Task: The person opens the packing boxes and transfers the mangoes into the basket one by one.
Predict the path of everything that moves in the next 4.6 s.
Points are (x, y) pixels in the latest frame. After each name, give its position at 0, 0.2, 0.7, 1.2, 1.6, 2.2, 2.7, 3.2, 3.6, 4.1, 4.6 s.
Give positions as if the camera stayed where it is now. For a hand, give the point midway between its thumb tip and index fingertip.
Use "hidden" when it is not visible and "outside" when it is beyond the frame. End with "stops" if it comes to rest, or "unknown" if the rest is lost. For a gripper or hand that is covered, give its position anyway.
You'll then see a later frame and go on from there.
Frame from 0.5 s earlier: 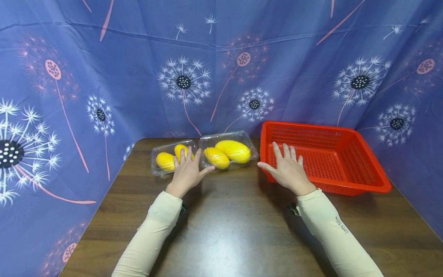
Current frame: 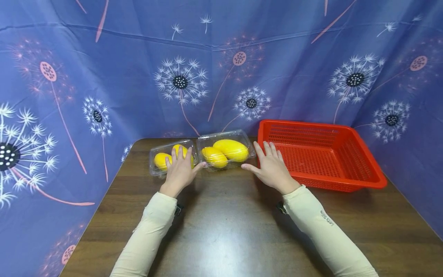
left hand: (201, 156) (195, 155) (185, 156) (177, 158) (170, 158) (161, 157) (159, 156) (157, 157) (157, 159) stops
right hand: (253, 154) (244, 156) (221, 162) (206, 166) (200, 166) (195, 167) (191, 166) (188, 166) (188, 165) (190, 160) (189, 160)

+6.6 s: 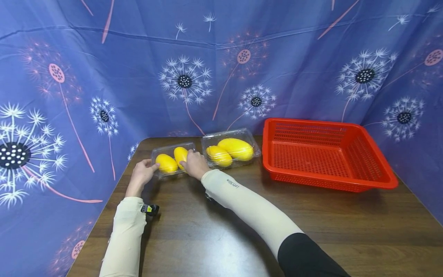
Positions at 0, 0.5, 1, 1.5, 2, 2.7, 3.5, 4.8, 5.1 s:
clear plastic clamshell box with two mangoes: (174, 160) (174, 161) (172, 157) (170, 152) (173, 151) (181, 153) (195, 159) (214, 179) (214, 182)
left hand: (156, 162) (155, 162) (153, 159) (149, 154) (151, 154) (159, 155) (174, 161) (193, 181) (195, 184)
right hand: (188, 159) (187, 157) (187, 152) (187, 148) (192, 148) (203, 149) (218, 157) (239, 180) (239, 185)

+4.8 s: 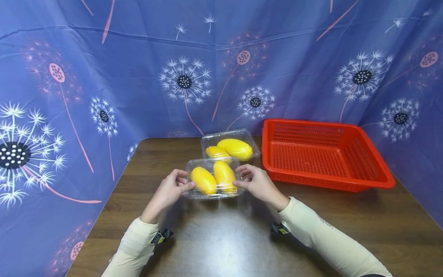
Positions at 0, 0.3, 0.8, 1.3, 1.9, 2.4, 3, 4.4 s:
clear plastic clamshell box with two mangoes: (214, 178) (214, 182) (214, 184) stops
left hand: (193, 181) (195, 184) (195, 187) (194, 189) (195, 190) (193, 191) (192, 199) (211, 211)
right hand: (239, 179) (239, 185) (239, 188) (239, 190) (239, 190) (240, 193) (243, 201) (241, 207)

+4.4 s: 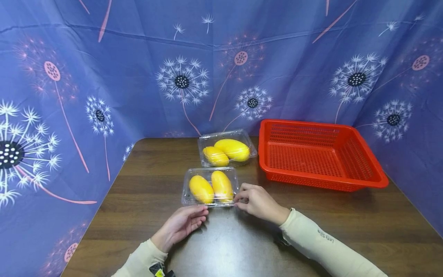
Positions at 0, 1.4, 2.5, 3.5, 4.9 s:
left hand: (208, 211) (235, 209) (234, 209) (234, 208) (213, 207)
right hand: (239, 207) (239, 206) (238, 205) (238, 198) (236, 199)

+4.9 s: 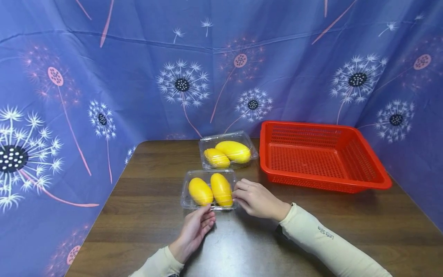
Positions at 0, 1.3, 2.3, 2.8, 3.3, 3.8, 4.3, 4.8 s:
right hand: (237, 201) (234, 203) (209, 204) (207, 202) (206, 200) (207, 178) (213, 173) (215, 171)

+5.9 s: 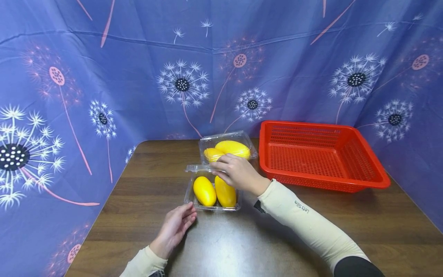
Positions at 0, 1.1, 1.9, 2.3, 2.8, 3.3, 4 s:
left hand: (196, 206) (192, 189) (193, 195) stops
right hand: (215, 171) (215, 170) (219, 157) (223, 149) (223, 146) (225, 145) (227, 148)

